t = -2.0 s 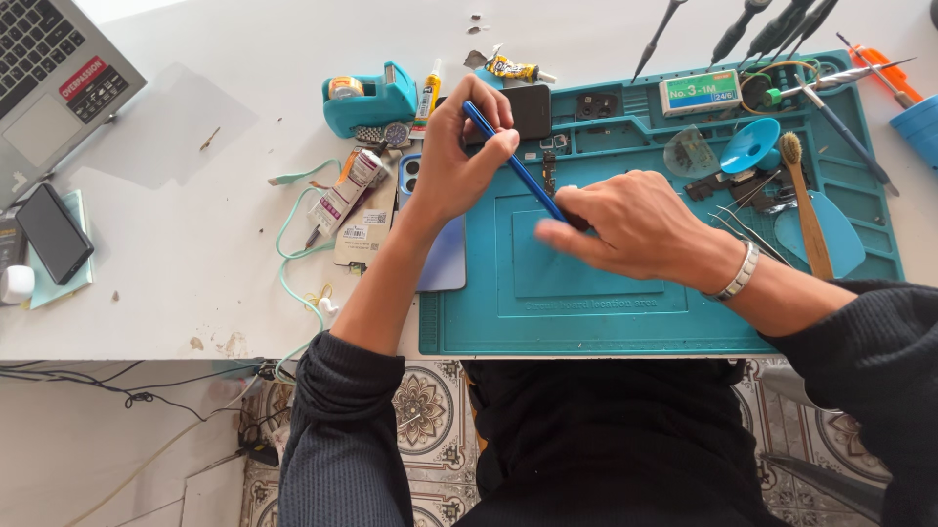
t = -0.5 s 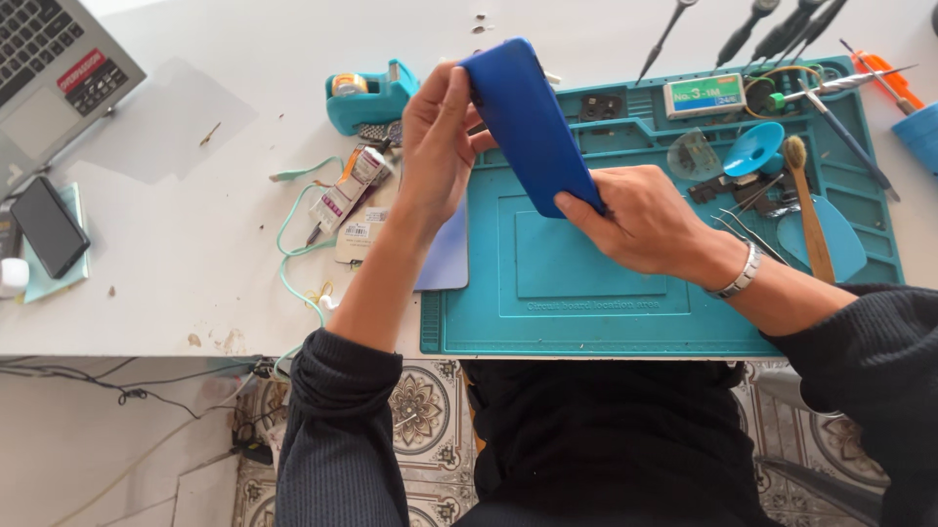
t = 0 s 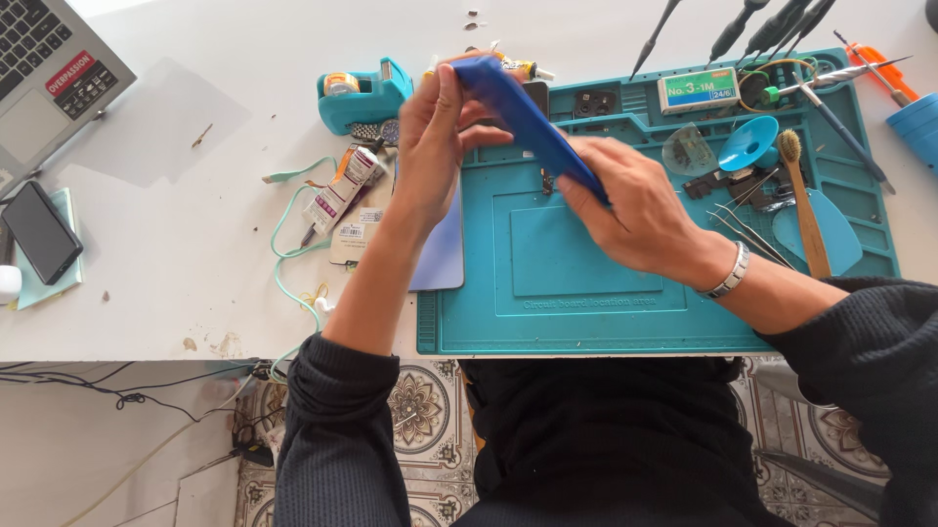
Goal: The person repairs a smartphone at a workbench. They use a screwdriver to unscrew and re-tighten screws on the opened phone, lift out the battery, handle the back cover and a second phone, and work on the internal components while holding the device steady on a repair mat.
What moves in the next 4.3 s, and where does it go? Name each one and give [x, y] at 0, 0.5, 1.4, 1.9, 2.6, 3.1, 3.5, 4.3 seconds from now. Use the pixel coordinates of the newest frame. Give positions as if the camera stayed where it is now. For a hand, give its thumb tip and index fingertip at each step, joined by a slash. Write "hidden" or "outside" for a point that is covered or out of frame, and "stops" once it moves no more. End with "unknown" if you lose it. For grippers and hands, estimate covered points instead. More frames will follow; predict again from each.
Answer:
dark blue smartphone: [531, 129] [530, 152] [523, 151] [535, 180] [526, 192] [517, 243] [532, 246] [522, 255]
light blue smartphone body: [438, 234] [438, 234] [438, 234] [438, 234] [425, 216] [439, 180] [468, 164] [456, 173]
lavender phone case: [440, 246] [440, 246] [440, 246] [440, 246] [429, 222] [440, 183] [462, 168] [448, 176]
left hand: [449, 76]/[484, 61] [519, 122]/[524, 66] [550, 142]/[533, 97] [525, 126]/[519, 118] [468, 200]/[399, 130] [463, 143]/[420, 108] [480, 123]/[483, 108] [406, 85]/[452, 87]
right hand: [560, 184]/[552, 148] [544, 234]/[583, 96] [550, 212]/[594, 228] [549, 232]/[609, 258] [551, 230]/[614, 251] [537, 260]/[602, 273] [545, 266]/[616, 277] [536, 299]/[584, 296]

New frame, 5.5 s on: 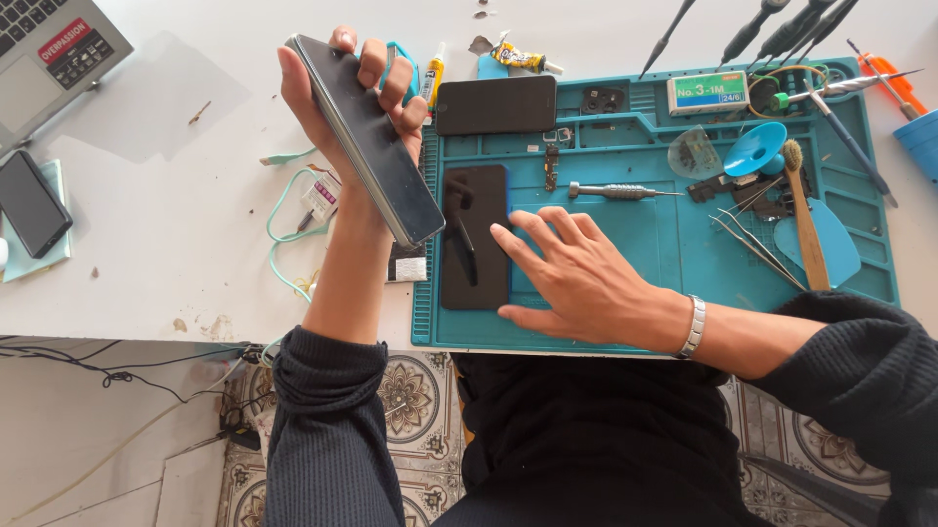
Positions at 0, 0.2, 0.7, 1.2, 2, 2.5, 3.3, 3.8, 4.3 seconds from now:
light blue smartphone body: [366, 141] [371, 140] [395, 141] [416, 145] [472, 153] [546, 165] [590, 183] [590, 185] [605, 200]
lavender phone case: [359, 146] [363, 146] [389, 144] [413, 146] [476, 159] [549, 171] [594, 198] [592, 201] [607, 200]
left hand: [277, 56]/[348, 52] [284, 55]/[352, 60] [325, 51]/[374, 59] [360, 55]/[393, 65] [483, 80]/[455, 77] [533, 123]/[533, 71] [599, 192]/[608, 112] [602, 192]/[606, 124] [641, 220]/[646, 156]
right hand: [505, 314]/[499, 225] [504, 310]/[504, 229] [502, 306]/[500, 224] [496, 306]/[497, 225] [526, 217]/[536, 201] [574, 150]/[602, 159] [558, 165]/[625, 147] [565, 174]/[629, 165] [627, 142]/[681, 164]

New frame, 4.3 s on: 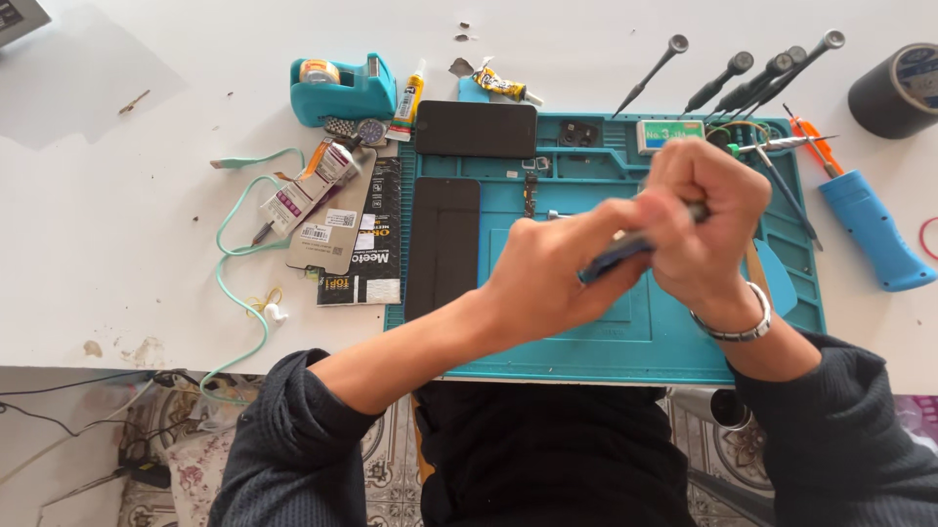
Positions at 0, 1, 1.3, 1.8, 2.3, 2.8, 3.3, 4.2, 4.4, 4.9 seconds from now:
light blue smartphone body: [630, 246] [646, 259] [616, 284] hidden hidden hidden [591, 230] [562, 199] [534, 215] [561, 247]
lavender phone case: [630, 246] [677, 279] [645, 305] hidden hidden hidden [565, 252] [526, 220] [499, 234] [637, 286]
left hand: [642, 262]/[658, 204] [628, 337]/[665, 213] [634, 359]/[654, 216] [619, 340]/[651, 246] [586, 326]/[640, 220] [592, 271]/[616, 245] [585, 269]/[611, 234] [564, 224]/[608, 191] [536, 187]/[593, 178] [576, 306]/[574, 200]
right hand: [638, 188]/[681, 211] [697, 190]/[688, 206] [616, 261]/[643, 243] [560, 335]/[610, 329] [580, 309]/[625, 313] [530, 314]/[560, 320] [510, 379]/[560, 335] [496, 371]/[542, 301] [514, 349]/[559, 269] [640, 284]/[703, 253]

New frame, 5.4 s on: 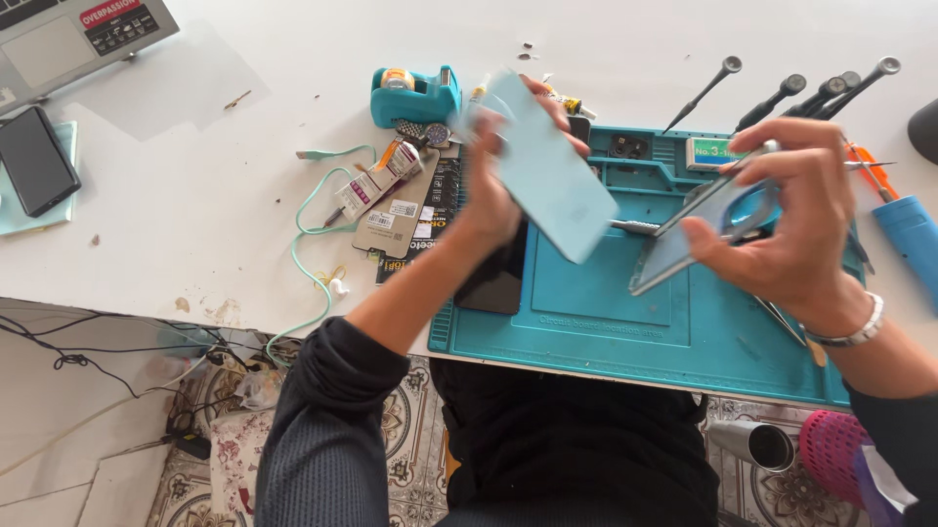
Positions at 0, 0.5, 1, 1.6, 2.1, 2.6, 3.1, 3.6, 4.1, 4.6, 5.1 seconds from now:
light blue smartphone body: [538, 165] [391, 80] [505, 133] [413, 105] [420, 109] [419, 109] [419, 110] [418, 111] [424, 114] [429, 115] [443, 118]
lavender phone case: [703, 222] [490, 235] [466, 242] [466, 242] [466, 242] [466, 242] [466, 242] [466, 242] [466, 242] hidden hidden
light blue phone back cover: [538, 165] [393, 80] [508, 133] [501, 231] [540, 199] [513, 228] [526, 232] [529, 226] [497, 238] [482, 226] [453, 245]
left hand: [485, 112]/[547, 94] [274, 39]/[358, 22] [426, 49]/[513, 72] [321, 39]/[390, 49] [324, 39]/[396, 52] [320, 40]/[394, 54] [326, 45]/[398, 60] [326, 48]/[400, 61] [336, 47]/[409, 64] [341, 47]/[410, 62] [357, 48]/[434, 58]
right hand: [682, 216]/[745, 171] [509, 160]/[519, 167] [540, 162]/[543, 163] [514, 254]/[535, 263] [555, 210]/[571, 220] [537, 218]/[543, 241] [548, 224]/[556, 256] [543, 229]/[562, 221] [506, 311]/[503, 250] [497, 317]/[495, 229] [500, 305]/[495, 238]

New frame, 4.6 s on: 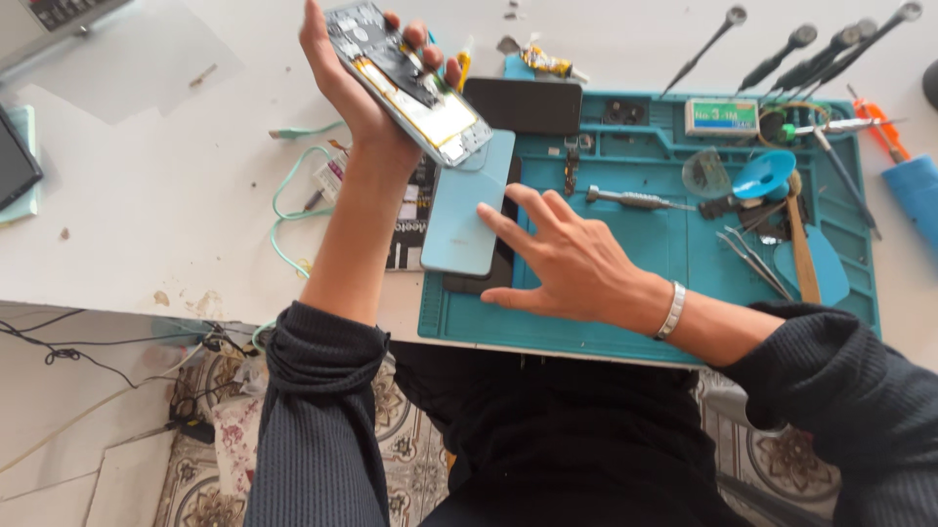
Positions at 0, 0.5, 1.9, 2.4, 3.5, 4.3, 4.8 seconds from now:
light blue smartphone body: [406, 85] [421, 87] [520, 152] stops
light blue phone back cover: [469, 203] [441, 223] stops
silver precision screwdriver: [635, 199] [635, 199] [654, 182] [647, 192] [625, 213] [641, 202] [638, 205]
left hand: [303, 9]/[381, 25] [320, 10]/[407, 19] [504, 81]/[542, 63] [479, 59]/[537, 61] [472, 51]/[528, 60] [475, 51]/[528, 62] [481, 53]/[531, 64]
right hand: [487, 300]/[482, 207] [490, 288]/[483, 217] [642, 196]/[654, 178] [635, 214]/[638, 194] [604, 231]/[621, 184] [627, 221]/[633, 202] [627, 219]/[636, 203]

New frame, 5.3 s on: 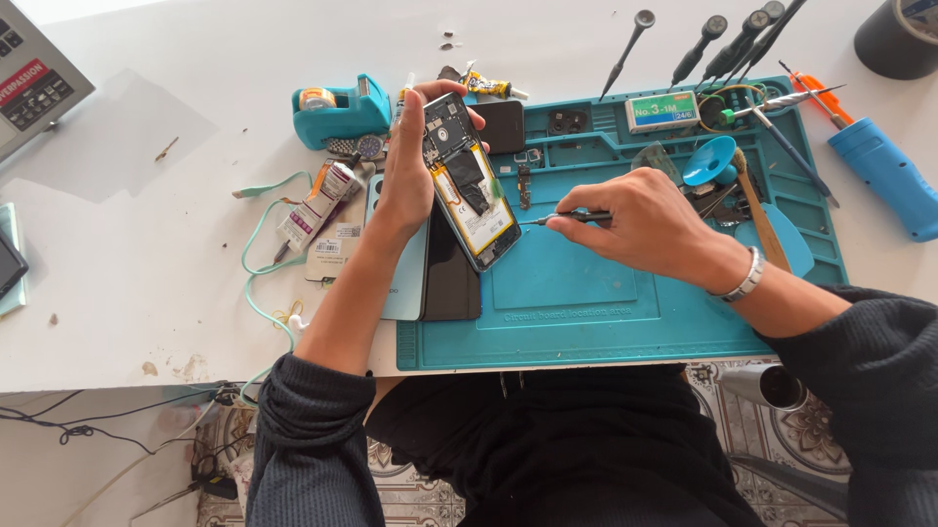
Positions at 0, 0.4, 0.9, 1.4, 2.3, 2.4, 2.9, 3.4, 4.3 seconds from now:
silver precision screwdriver: [577, 217] [573, 215] [571, 213] [569, 212] [574, 213] [573, 214] [567, 217] [567, 217] [593, 232]
right hand: [558, 228]/[564, 219] [549, 226]/[561, 180] [556, 229]/[567, 166] [559, 224]/[574, 166] [559, 224]/[566, 208] [558, 223]/[565, 207] [560, 245]/[570, 181] [560, 252]/[564, 187] [594, 249]/[551, 221]

